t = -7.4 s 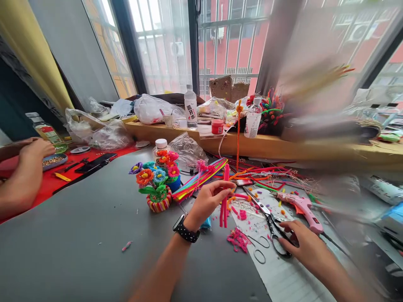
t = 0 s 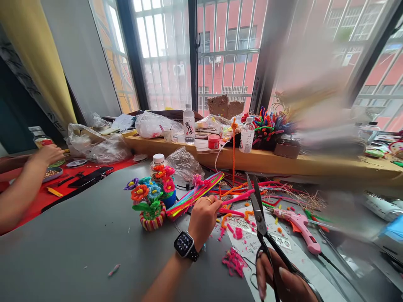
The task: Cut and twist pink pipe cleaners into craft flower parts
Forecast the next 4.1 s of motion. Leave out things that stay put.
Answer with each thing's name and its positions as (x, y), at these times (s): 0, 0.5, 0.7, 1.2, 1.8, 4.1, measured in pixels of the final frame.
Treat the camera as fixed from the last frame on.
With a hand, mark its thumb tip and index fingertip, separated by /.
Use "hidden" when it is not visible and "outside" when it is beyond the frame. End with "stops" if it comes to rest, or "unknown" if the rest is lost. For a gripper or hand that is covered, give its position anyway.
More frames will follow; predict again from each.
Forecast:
left hand: (219, 204)/(221, 206) (230, 212)/(230, 215) (227, 210)/(227, 213) (227, 209)/(229, 213) (225, 208)/(228, 210) (224, 207)/(225, 210)
right hand: (283, 269)/(268, 281) (289, 264)/(276, 277) (276, 259)/(272, 277) (296, 263)/(278, 277) (287, 261)/(266, 271) (299, 271)/(270, 275)

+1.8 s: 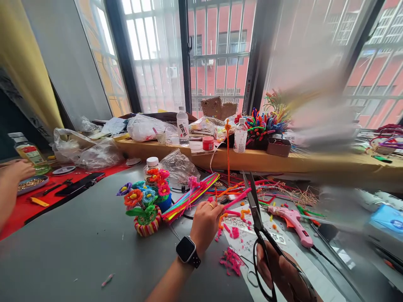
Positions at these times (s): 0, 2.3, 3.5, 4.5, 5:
large black-handled scissors: (260, 232) (261, 230) (265, 234) (278, 230) (269, 232)
pink pipe cleaner: (236, 200) (235, 199) (230, 202) (214, 202) hidden
pink pipe cleaner: (231, 212) (231, 212) (231, 212) (231, 212) (223, 195)
left hand: (221, 210)/(224, 211) (220, 208)/(221, 212) (213, 207)/(218, 208) (210, 211)/(215, 209) (209, 202)/(211, 203)
right hand: (282, 258)/(262, 270) (293, 267)/(267, 273) (269, 254)/(275, 279) (270, 241)/(275, 254) (271, 255)/(267, 260)

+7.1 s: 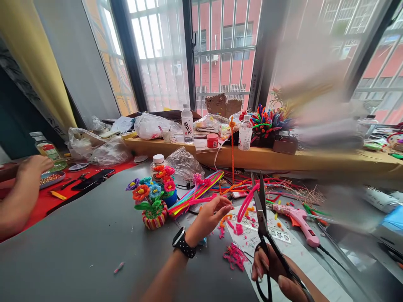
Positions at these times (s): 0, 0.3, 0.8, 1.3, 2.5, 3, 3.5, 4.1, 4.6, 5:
large black-handled scissors: (264, 234) (258, 241) (257, 237) (253, 245) (271, 237) (271, 235) (270, 232) (262, 232) (268, 231) (268, 231)
pink pipe cleaner: (247, 200) (237, 203) (233, 199) (229, 198) (237, 191) stops
left hand: (230, 209)/(231, 206) (237, 212)/(239, 211) (224, 204)/(227, 210) (217, 202)/(222, 205) (215, 195)/(214, 198) (213, 193)/(212, 194) (213, 194)/(212, 195) (210, 193)/(210, 193) (213, 193)/(212, 193) (214, 194)/(214, 195)
right hand: (282, 282)/(266, 273) (280, 300)/(263, 284) (274, 272)/(262, 280) (273, 288)/(266, 291) (335, 296)/(270, 259) unknown

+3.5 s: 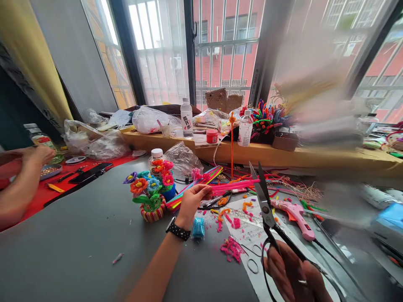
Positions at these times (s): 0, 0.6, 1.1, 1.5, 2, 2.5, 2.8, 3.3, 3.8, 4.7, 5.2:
large black-handled scissors: (271, 226) (264, 226) (269, 225) (268, 225) (271, 223) (294, 217) (283, 229) (295, 254) stops
pink pipe cleaner: (235, 185) (233, 186) (234, 184) (236, 184) (235, 185) (230, 185) (226, 178) (243, 193) (252, 208) (239, 225) (234, 209)
left hand: (212, 189)/(211, 190) (209, 188)/(209, 188) (212, 188)/(211, 188) (213, 189)/(213, 190) (216, 190)/(215, 192) (209, 187)/(208, 187) (206, 185)/(206, 186) (222, 194)/(223, 196) (237, 223)/(232, 229) (240, 228)/(237, 231) (237, 215)/(234, 218)
right hand: (306, 267)/(278, 266) (303, 270)/(264, 264) (306, 272)/(272, 252) (276, 250)/(274, 269) (318, 265)/(275, 262) (313, 259)/(289, 254) (277, 237)/(288, 249) (257, 218)/(256, 211) (253, 204)/(252, 207) (243, 212)/(245, 222) (253, 209)/(255, 207)

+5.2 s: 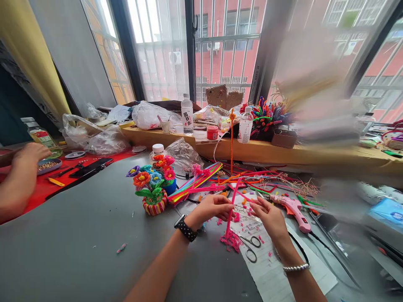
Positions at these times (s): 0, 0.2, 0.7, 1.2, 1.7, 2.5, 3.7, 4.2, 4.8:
pink pipe cleaner: (234, 201) (235, 204) (245, 207) (244, 207) (240, 204) stops
left hand: (237, 206)/(233, 210) (238, 207)/(237, 211) (243, 219)/(240, 220) (237, 206)/(234, 200) (237, 204)/(232, 194) (233, 197)/(231, 198) (234, 202)/(233, 198) (232, 199)/(232, 201) (232, 198)/(231, 200)
right hand: (251, 201)/(253, 199) (251, 201)/(252, 197) (252, 200)/(252, 200) (254, 201)/(253, 201) (253, 208)/(247, 203) (247, 212)/(247, 197) (248, 214)/(245, 205) stops

